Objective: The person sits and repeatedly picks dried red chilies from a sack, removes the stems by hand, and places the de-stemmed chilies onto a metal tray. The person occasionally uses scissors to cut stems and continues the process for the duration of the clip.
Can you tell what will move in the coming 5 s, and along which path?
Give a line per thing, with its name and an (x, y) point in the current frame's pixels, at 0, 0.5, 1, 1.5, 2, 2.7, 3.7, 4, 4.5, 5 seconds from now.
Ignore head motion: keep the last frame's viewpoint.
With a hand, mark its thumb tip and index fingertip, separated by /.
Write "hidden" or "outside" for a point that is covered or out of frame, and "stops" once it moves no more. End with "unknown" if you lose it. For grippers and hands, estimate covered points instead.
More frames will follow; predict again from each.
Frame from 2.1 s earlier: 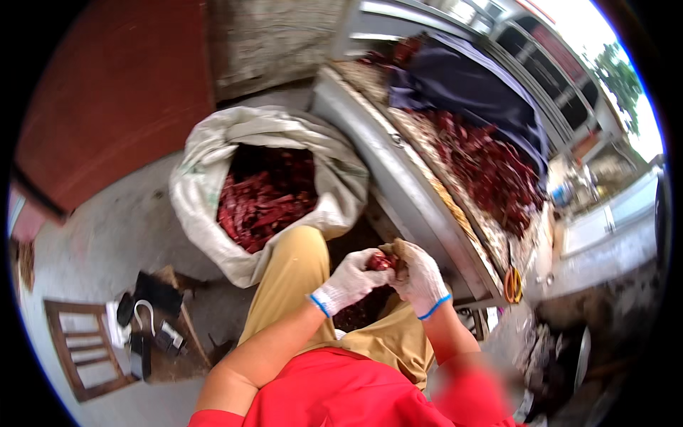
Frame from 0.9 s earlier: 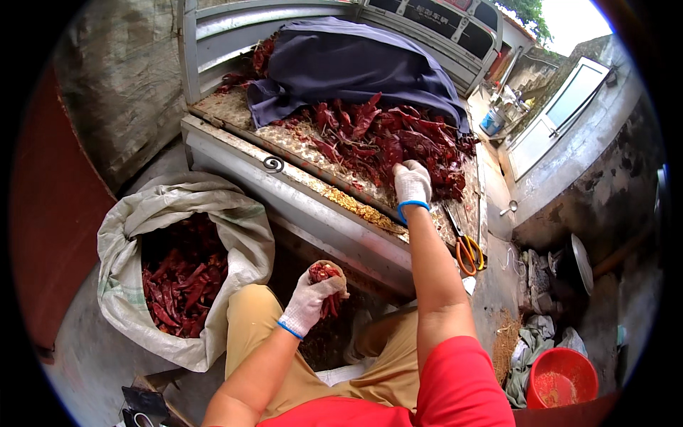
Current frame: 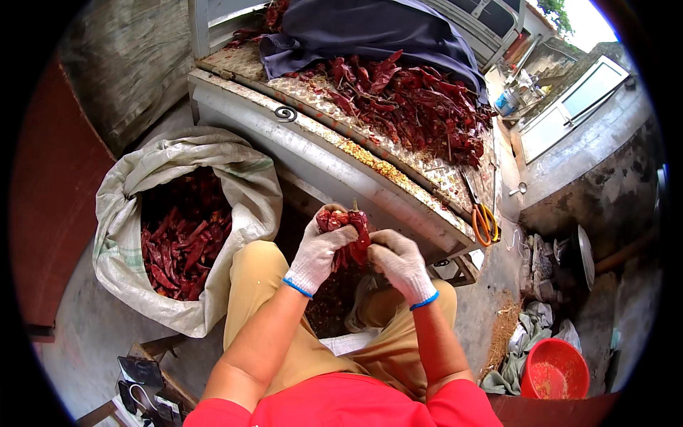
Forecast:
bunch of dried red chilies: (341, 231) (346, 239) (338, 242) (346, 247) (340, 247) (259, 224) hidden hidden hidden hidden
left hand: (353, 233)/(346, 214) (366, 249)/(363, 219) (356, 248)/(362, 232) (356, 258)/(359, 234) (356, 255)/(355, 234) (284, 230)/(279, 204) (310, 237)/(305, 215) (309, 235)/(297, 213) (304, 247)/(297, 221) (303, 253)/(298, 223)
right hand: (373, 247)/(366, 241) (370, 230)/(370, 224) (360, 238)/(355, 226) (362, 242)/(370, 244) (365, 233)/(362, 246) (358, 265)/(365, 266) (349, 293)/(353, 290) (342, 286)/(346, 284) (344, 275)/(340, 278) (305, 311)/(304, 303)

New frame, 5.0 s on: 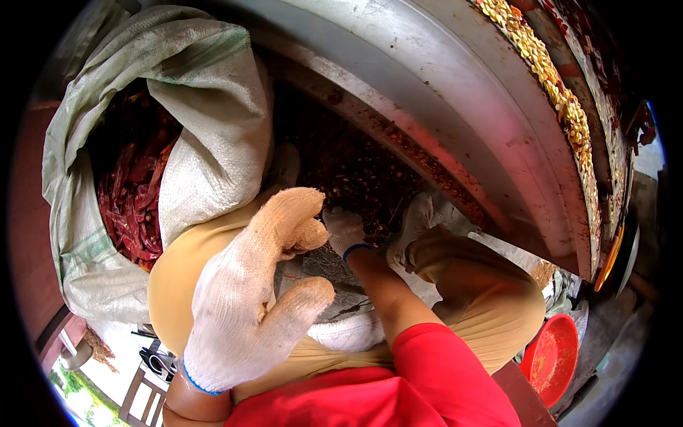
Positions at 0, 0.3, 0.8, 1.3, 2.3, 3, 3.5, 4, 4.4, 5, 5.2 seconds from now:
bunch of dried red chilies: hidden hidden hidden (408, 251) (356, 339) (410, 299) (377, 321) (385, 309) (373, 281) (368, 238) (354, 236)
left hand: (311, 295)/(305, 199) (307, 291)/(306, 200) (335, 263)/(320, 179) (386, 266)/(396, 235) (400, 323)/(418, 285) (417, 310)/(421, 298) (415, 312)/(409, 290) (410, 328)/(407, 311) (396, 288)/(404, 272) (390, 261)/(383, 245) (384, 256)/(376, 240)
right hand: (334, 228)/(334, 216) (339, 219)/(337, 208) (369, 226)/(366, 209) (477, 262)/(493, 197) (414, 336)/(403, 327) (447, 298)/(439, 256) (419, 312)/(420, 298) (431, 281)/(409, 270) (456, 248)/(455, 230) (554, 10)/(563, 15) (556, 18)/(554, 20)

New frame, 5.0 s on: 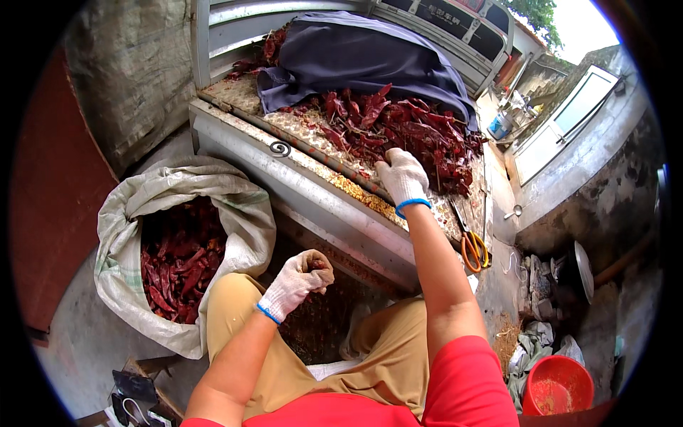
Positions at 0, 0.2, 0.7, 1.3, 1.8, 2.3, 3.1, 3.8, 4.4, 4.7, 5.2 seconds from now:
bunch of dried red chilies: (318, 266) (312, 264) (315, 280) (317, 262) (325, 262) (323, 263) (317, 264) (320, 269) (321, 272) (318, 269) (320, 262)
left hand: (328, 275)/(325, 271) (325, 270)/(321, 268) (322, 255)/(320, 258) (326, 258)/(319, 249) (338, 269)/(329, 260) (332, 268)/(332, 247) (326, 257)/(328, 250) (325, 261)/(324, 256) (325, 261)/(325, 257) (322, 262)/(321, 254) (324, 260)/(327, 245)
right hand: (381, 163)/(391, 159) (388, 163)/(391, 163) (395, 202)/(392, 201) (338, 264)/(341, 261) (346, 234)/(342, 237) (409, 185)/(419, 186) (356, 259)/(352, 259) (413, 159)/(417, 154) (337, 251)/(334, 248) (395, 184)/(399, 185) (423, 180)/(423, 179)

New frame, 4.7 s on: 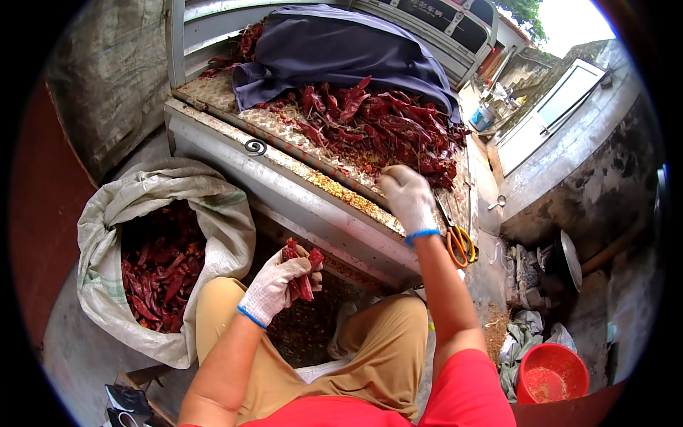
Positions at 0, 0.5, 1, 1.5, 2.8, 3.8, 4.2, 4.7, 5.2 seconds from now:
right hand: (377, 180)/(382, 181) (407, 174)/(406, 173) (314, 271)/(317, 263) (421, 178)/(406, 168) (322, 257)/(318, 248) (384, 173)/(385, 168) (387, 177)/(391, 176) (324, 242)/(318, 239) (308, 244)/(301, 246)

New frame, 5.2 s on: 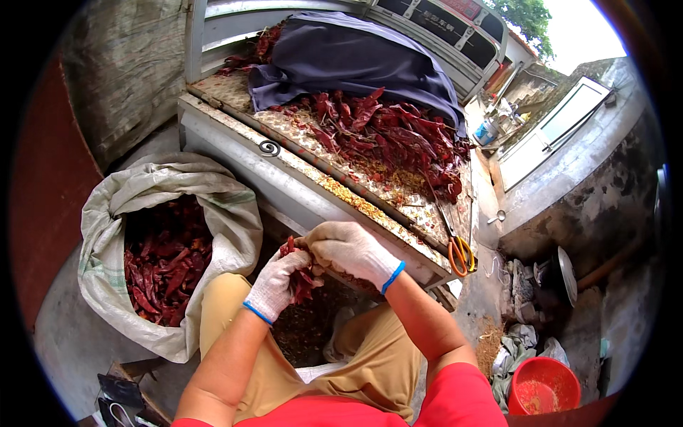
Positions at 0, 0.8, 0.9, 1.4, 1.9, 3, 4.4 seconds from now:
small pale red chili: hidden (378, 164) (389, 166) (356, 260) (325, 271) (296, 265) (308, 281)
left hand: (301, 255)/(306, 246) (297, 250)/(300, 247) (296, 251)/(297, 248) (176, 232)/(155, 203) (328, 281)/(329, 271) (279, 265)/(296, 258) (298, 276)/(306, 284)
right hand: (315, 245)/(308, 248) (399, 165)/(398, 162) (411, 172)/(408, 169) (381, 259)/(379, 252) (339, 273)/(336, 263) (302, 238)/(292, 236) (308, 269)/(301, 261)

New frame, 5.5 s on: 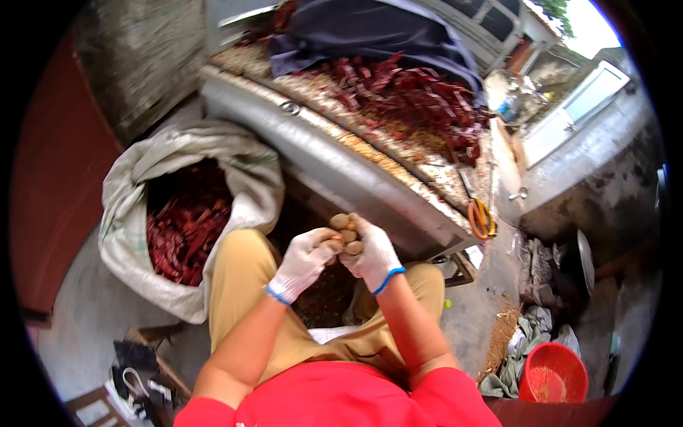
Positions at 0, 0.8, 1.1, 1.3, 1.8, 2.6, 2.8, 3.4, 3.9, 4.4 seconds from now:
long dried red chili: hidden hidden hidden (438, 140) (400, 189) (338, 232) (334, 246) (338, 230) (342, 232) (341, 239)
left hand: (331, 243)/(336, 242) (177, 198)/(187, 195) (264, 195)/(268, 190) (307, 213)/(308, 210) (334, 223)/(332, 214) (339, 226)/(349, 222) (344, 230)/(351, 230) (343, 229)/(348, 233) (343, 229)/(346, 236) (345, 238)/(349, 236)
right hand: (347, 216)/(335, 221) (468, 157)/(481, 137) (443, 146)/(449, 127) (449, 148)/(451, 131) (417, 192)/(410, 172) (358, 222)/(355, 209) (351, 226)/(346, 216) (351, 210)/(342, 214) (356, 204)/(344, 215) (424, 187)/(425, 174)

